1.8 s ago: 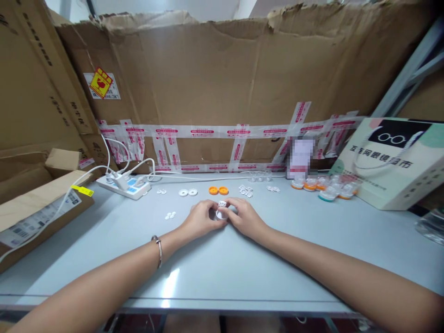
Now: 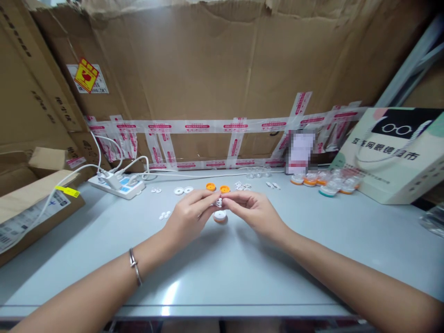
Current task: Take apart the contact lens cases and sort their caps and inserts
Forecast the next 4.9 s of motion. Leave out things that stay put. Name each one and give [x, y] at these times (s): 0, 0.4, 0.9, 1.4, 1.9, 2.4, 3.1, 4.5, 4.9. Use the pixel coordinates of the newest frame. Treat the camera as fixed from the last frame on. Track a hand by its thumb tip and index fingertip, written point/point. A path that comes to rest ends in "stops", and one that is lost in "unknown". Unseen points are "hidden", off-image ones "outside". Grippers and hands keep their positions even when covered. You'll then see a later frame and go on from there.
white lens holder stem: [219, 202] [221, 205] [222, 209] [205, 194] [207, 191] [217, 198] [216, 206] [219, 203] [218, 202]
white lens basket: hidden hidden [223, 210] [250, 185] [247, 184] hidden hidden hidden hidden
left hand: [217, 206]/[225, 198] [217, 215]/[224, 207] [219, 212]/[227, 206] [208, 193]/[211, 193] [208, 192]/[210, 190] [216, 200]/[215, 199] [219, 210]/[220, 205] stops
right hand: [223, 202]/[215, 198] [219, 208]/[213, 206] [219, 208]/[218, 210] [253, 183]/[251, 185] [246, 180]/[246, 181] [220, 204]/[214, 196] [219, 205]/[219, 204] [221, 204]/[225, 202] [222, 207]/[225, 204]

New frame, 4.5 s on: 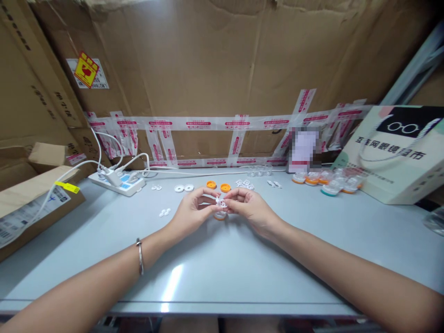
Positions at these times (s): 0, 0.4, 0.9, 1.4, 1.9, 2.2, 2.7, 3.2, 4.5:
white lens holder stem: [219, 200] [219, 200] [217, 197] [206, 187] [206, 188] [212, 195] [246, 175] [285, 185] [283, 186]
white lens basket: [222, 203] [222, 202] [221, 203] [235, 183] [247, 184] hidden hidden hidden hidden
white round cap: [221, 215] [221, 215] [221, 215] [221, 215] [221, 215] [221, 215] [221, 215] [221, 215] [229, 191]
left hand: [222, 208]/[219, 199] [222, 205]/[220, 199] [220, 204]/[218, 198] [213, 194]/[208, 189] [210, 191]/[209, 186] [213, 194]/[216, 193] [217, 197]/[219, 197] [212, 198]/[215, 200] [221, 223]/[221, 214]
right hand: [222, 201]/[226, 200] [223, 204]/[226, 201] [226, 210]/[221, 206] [244, 186]/[239, 191] [248, 183]/[247, 185] [236, 184]/[235, 185] [248, 176]/[247, 174] [283, 182]/[282, 183] [228, 196]/[226, 191]

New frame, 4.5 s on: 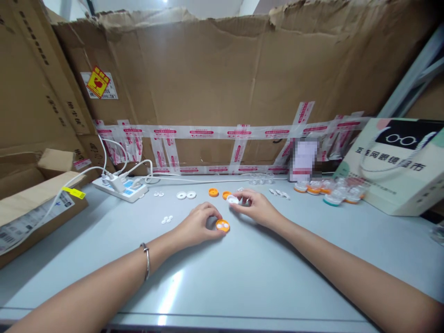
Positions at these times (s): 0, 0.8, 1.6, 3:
white round cap: [232, 200] [224, 200] [221, 204] [221, 204]
small white gear: [219, 226] [220, 225] [224, 225] [170, 217]
left hand: [224, 232]/[224, 223] [225, 232]/[224, 222] [223, 227]/[225, 227] [170, 209]/[168, 211]
right hand: [231, 204]/[229, 199] [227, 203]/[231, 192] [228, 227]/[224, 211] [222, 237]/[224, 227]

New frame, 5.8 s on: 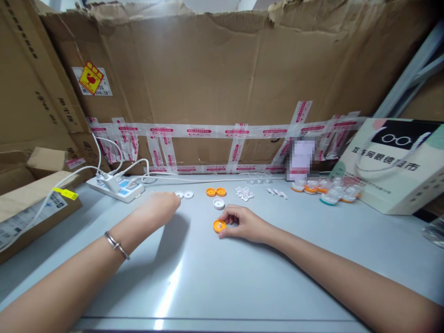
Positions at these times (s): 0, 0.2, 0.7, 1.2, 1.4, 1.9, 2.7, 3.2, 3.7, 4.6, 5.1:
left hand: [173, 205]/[173, 209] [201, 210]/[199, 213] [219, 221]/[213, 224] [218, 220]/[215, 224] [219, 221]/[215, 226] [218, 219]/[210, 222] [220, 223]/[216, 225] [220, 223]/[216, 225] [220, 222]/[219, 224] [218, 217]/[219, 220] [194, 202]/[191, 201]
right hand: [218, 238]/[221, 227] [218, 236]/[220, 227] [219, 231]/[220, 226] [222, 230]/[222, 226] [222, 229]/[223, 225] [219, 232]/[220, 225] stops

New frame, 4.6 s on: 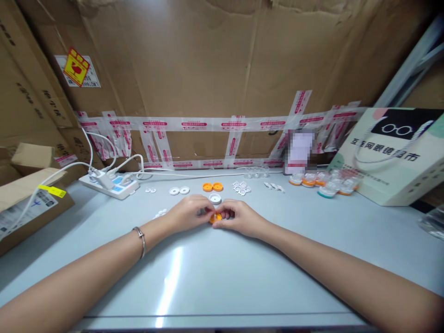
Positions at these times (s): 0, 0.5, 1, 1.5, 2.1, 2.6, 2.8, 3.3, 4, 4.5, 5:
orange round cap: [216, 218] [215, 218] [215, 219] [215, 219] [215, 217] [170, 194] [168, 197] [170, 196] [174, 196] stops
white gear disc: hidden [215, 218] [215, 219] [215, 218] [215, 217] [214, 219] [214, 219] [214, 219] [216, 218] [204, 196] [141, 193]
clear lens case cup: [296, 176] [296, 176] [296, 176] [296, 176] [296, 176] [296, 176] [296, 176] [296, 176] [295, 176] [294, 175] [239, 199]
orange and white cap with lens holder: [296, 181] [296, 181] [296, 181] [296, 181] [296, 181] [296, 181] [296, 181] [296, 181] [293, 182] [292, 182] [237, 207]
left hand: [213, 212]/[213, 216] [187, 197]/[184, 197] [140, 202]/[140, 205] [151, 196]/[150, 198] [216, 226]/[214, 216] [174, 198]/[171, 195] [168, 200]/[166, 194] [182, 194]/[178, 187] [212, 219]/[218, 218] [200, 199]/[202, 200] [136, 194]/[139, 195]
right hand: [213, 227]/[214, 219] [214, 227]/[212, 218] [213, 228]/[212, 218] [214, 228]/[212, 217] [219, 227]/[213, 206] [225, 229]/[218, 202] [225, 228]/[218, 204] [242, 192]/[240, 190] [296, 178]/[291, 173] [292, 175]/[290, 171] [240, 199]/[232, 193]

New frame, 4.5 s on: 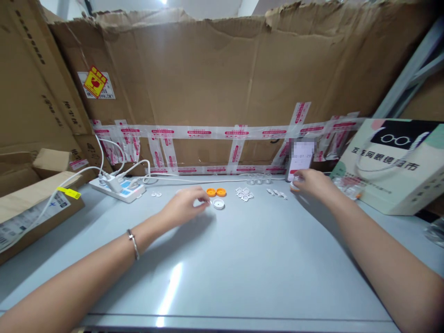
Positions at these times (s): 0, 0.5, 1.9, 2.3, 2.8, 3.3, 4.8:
white gear disc: [210, 201] [149, 197] [154, 197] stops
clear lens case cup: [296, 182] [243, 203] [226, 209] [225, 209] [227, 213] [227, 217] [226, 213]
orange and white cap with lens holder: [295, 189] [241, 211] [223, 216] [223, 216] [225, 220] [224, 227] [223, 218]
left hand: [206, 203]/[208, 205] [144, 197]/[146, 198] [234, 224]/[230, 219] [232, 222]/[232, 221] [234, 228]/[231, 229] [233, 236]/[228, 236] [224, 226]/[228, 225]
right hand: [295, 182]/[293, 178] [244, 204]/[236, 198] [221, 218]/[229, 210] [224, 213]/[224, 211] [221, 221]/[221, 210] [230, 229]/[219, 215] [222, 224]/[224, 219]

